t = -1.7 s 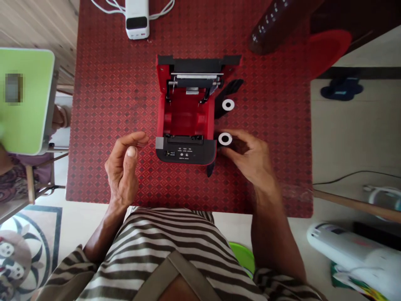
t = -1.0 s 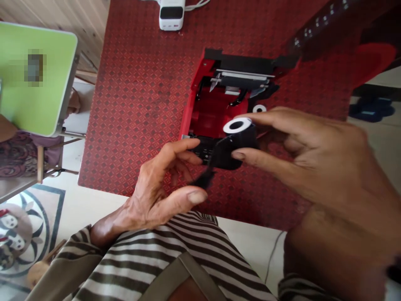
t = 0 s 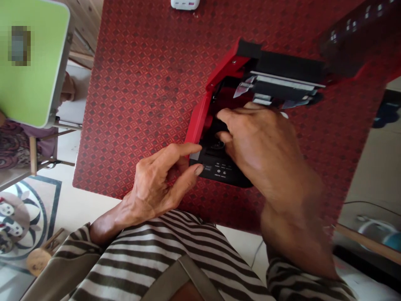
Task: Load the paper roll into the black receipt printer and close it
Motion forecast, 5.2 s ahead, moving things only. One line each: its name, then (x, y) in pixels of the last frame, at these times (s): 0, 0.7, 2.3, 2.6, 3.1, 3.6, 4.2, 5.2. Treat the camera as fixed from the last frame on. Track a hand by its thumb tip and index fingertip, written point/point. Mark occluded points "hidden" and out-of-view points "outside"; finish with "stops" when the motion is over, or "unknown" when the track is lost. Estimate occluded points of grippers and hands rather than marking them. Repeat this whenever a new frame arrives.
black and red receipt printer: (235, 107) (235, 107) (235, 107) (235, 134) (235, 131) (234, 132) (236, 137) (232, 135)
black paper roll with white ends: (221, 130) (230, 133) stops
left hand: (201, 165)/(206, 155) (199, 162)/(208, 152) (212, 179)/(220, 171) (211, 179)/(219, 171) (210, 178)/(220, 172) (212, 180)/(221, 172) (198, 150)/(192, 127) (194, 143)/(191, 129)
right hand: (227, 128)/(215, 136) (222, 147)/(197, 149) unknown

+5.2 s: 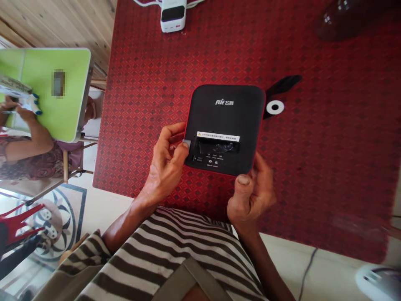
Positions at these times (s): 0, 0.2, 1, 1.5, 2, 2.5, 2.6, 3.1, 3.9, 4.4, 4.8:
black and red receipt printer: (224, 129) (225, 128) (223, 114) stops
black paper roll with white ends: (214, 124) (214, 124) (214, 124) (209, 121) (215, 123) (322, 147) (294, 150) (258, 154) stops
black paper roll with white ends: (273, 108) (273, 108) (273, 108) (273, 108) (273, 108) (273, 108) (273, 108) (273, 108) (276, 108) (264, 128) hidden
left hand: (188, 139)/(186, 128) (188, 139)/(186, 128) (171, 131)/(175, 124) (164, 127)/(167, 122) (167, 127)/(170, 124) (168, 127)/(169, 124) (168, 127)/(169, 124) (170, 128)/(170, 124) (170, 128)/(169, 125) (166, 127)/(164, 122) (181, 194)/(191, 140)
right hand: (235, 176)/(248, 149) (236, 175)/(248, 148) (227, 132)/(210, 124) (215, 121)/(205, 127) (216, 127)/(207, 122) (295, 149)/(311, 141) (274, 153)/(290, 146) (246, 166)/(252, 144) (255, 112)/(265, 111) unknown

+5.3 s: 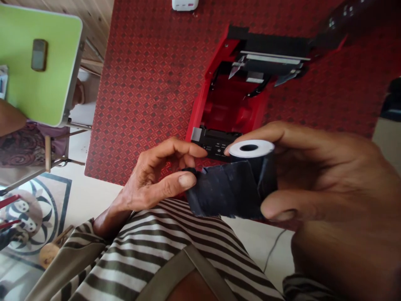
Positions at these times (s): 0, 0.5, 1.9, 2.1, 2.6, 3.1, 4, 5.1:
black and red receipt printer: (235, 100) (235, 100) (235, 100) (235, 100) (235, 100) (235, 100) (236, 116) (236, 119)
black paper roll with white ends: (252, 171) (249, 169) (224, 112) (220, 114) (220, 113) (223, 117) stops
left hand: (201, 178)/(204, 157) (228, 189)/(209, 175) (207, 151)/(202, 151) (218, 160)/(214, 133) (224, 164)/(218, 135) (221, 160)/(221, 138) (223, 162)/(223, 134) (199, 134)/(197, 113)
right hand: (225, 217)/(233, 160) (228, 203)/(224, 159) (230, 115)/(222, 120) (225, 114)/(219, 123) (226, 112)/(214, 118) (288, 54)/(283, 18) (238, 147)/(225, 123) (246, 167)/(263, 146)

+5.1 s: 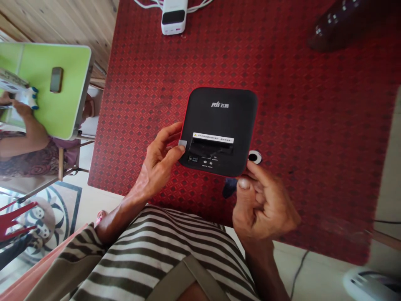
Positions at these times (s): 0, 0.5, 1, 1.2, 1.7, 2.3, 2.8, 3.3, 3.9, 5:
black and red receipt printer: (218, 131) (218, 132) (219, 121) (218, 115) stops
black paper roll with white ends: (209, 129) (209, 129) (209, 129) (209, 129) (211, 127) (211, 127) (242, 136) (255, 159) (294, 156) (292, 148)
left hand: (185, 145)/(185, 126) (182, 145)/(184, 125) (182, 144)/(183, 126) (166, 142)/(171, 128) (178, 166)/(182, 136) (182, 165)/(183, 135) (180, 164)/(182, 136) (173, 162)/(181, 136) (170, 159)/(179, 134) (221, 177)/(222, 98)
right hand: (235, 177)/(246, 156) (234, 178)/(250, 157) (249, 167)/(247, 148) (222, 141)/(210, 129) (212, 121)/(206, 131) (213, 127)/(206, 133) (224, 156)/(233, 138) (260, 178)/(245, 151) (325, 185)/(279, 155) (271, 179)/(273, 130)

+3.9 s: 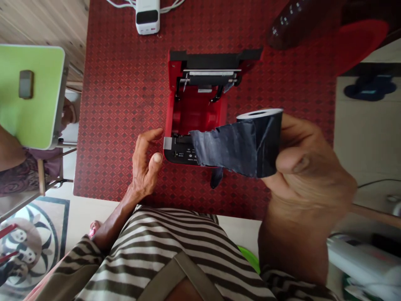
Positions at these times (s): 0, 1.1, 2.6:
black paper roll with white ends: (260, 140) (257, 133) (269, 153)
left hand: (157, 158)/(164, 133) (203, 167)/(197, 94) (199, 134)/(187, 97)
right hand: (282, 161)/(251, 141) (242, 162)/(242, 119) (267, 182)/(256, 136)

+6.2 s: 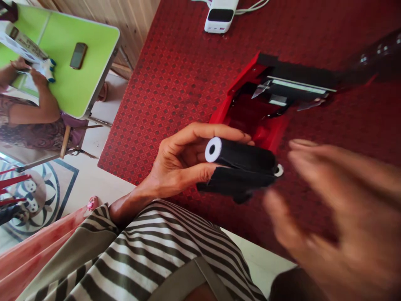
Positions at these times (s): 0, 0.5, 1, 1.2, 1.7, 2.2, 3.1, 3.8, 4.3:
black paper roll with white ends: (278, 171) (278, 171) (278, 171) (278, 171) (278, 171) (278, 171) hidden (246, 129) (241, 125)
black paper roll with white ends: (238, 157) (331, 216) outside (398, 109) (300, 125) (300, 130) (315, 125) stops
left hand: (242, 175)/(239, 139) (324, 237)/(325, 198) (248, 153)/(250, 127) (224, 146)/(224, 134) (211, 135)/(209, 130) (208, 136)/(207, 131) (283, 244)/(318, 168) (233, 165)/(250, 157) (223, 148)/(236, 150)

